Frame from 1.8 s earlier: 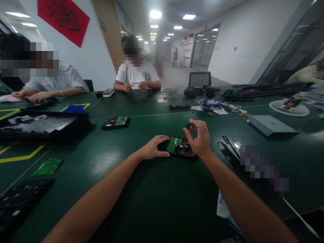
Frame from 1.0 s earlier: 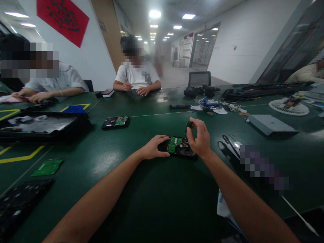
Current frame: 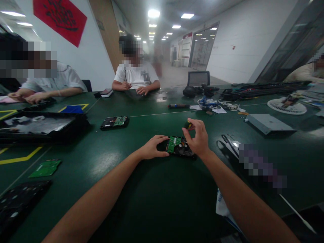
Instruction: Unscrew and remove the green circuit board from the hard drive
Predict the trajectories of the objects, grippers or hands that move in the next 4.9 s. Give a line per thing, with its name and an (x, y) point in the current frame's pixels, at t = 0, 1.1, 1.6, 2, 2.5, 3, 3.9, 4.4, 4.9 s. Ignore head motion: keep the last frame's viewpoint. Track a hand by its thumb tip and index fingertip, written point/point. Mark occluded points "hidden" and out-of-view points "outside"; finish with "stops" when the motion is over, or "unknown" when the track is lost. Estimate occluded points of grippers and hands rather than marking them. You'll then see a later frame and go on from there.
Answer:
left hand: (168, 155)/(171, 137) (168, 155)/(171, 138) (168, 155)/(171, 137) (168, 155)/(170, 137) (168, 155)/(170, 137) (170, 148)/(171, 138) (174, 152)/(175, 146) (174, 152)/(175, 147) (180, 156)/(177, 148)

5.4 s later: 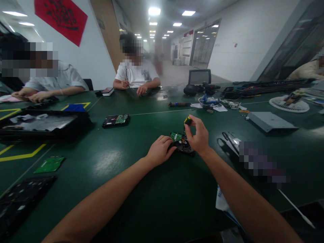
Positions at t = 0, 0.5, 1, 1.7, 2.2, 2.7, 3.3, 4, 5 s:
left hand: (176, 147)/(175, 143) (168, 142)/(172, 141) (168, 143)/(171, 141) (168, 143)/(171, 140) (168, 143)/(173, 140) (172, 144)/(174, 141) stops

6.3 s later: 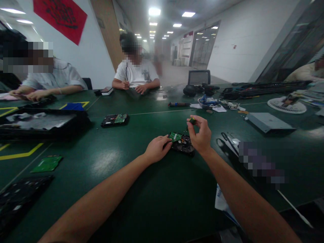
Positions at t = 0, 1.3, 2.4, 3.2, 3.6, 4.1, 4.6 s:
left hand: (171, 144)/(173, 141) (171, 144)/(173, 140) (198, 156)/(181, 142) (186, 162)/(182, 141) (176, 149)/(176, 139) (167, 140)/(169, 137) (162, 138)/(167, 137)

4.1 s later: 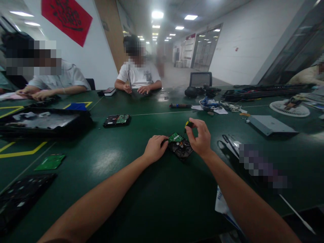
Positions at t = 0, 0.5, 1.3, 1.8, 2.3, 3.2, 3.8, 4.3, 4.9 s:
left hand: (168, 142)/(170, 139) (163, 139)/(167, 138) (164, 140)/(167, 138) (167, 140)/(168, 139) (168, 141)/(168, 139) (173, 149)/(172, 138) (172, 150)/(171, 137) (172, 144)/(171, 136) (171, 144)/(171, 136)

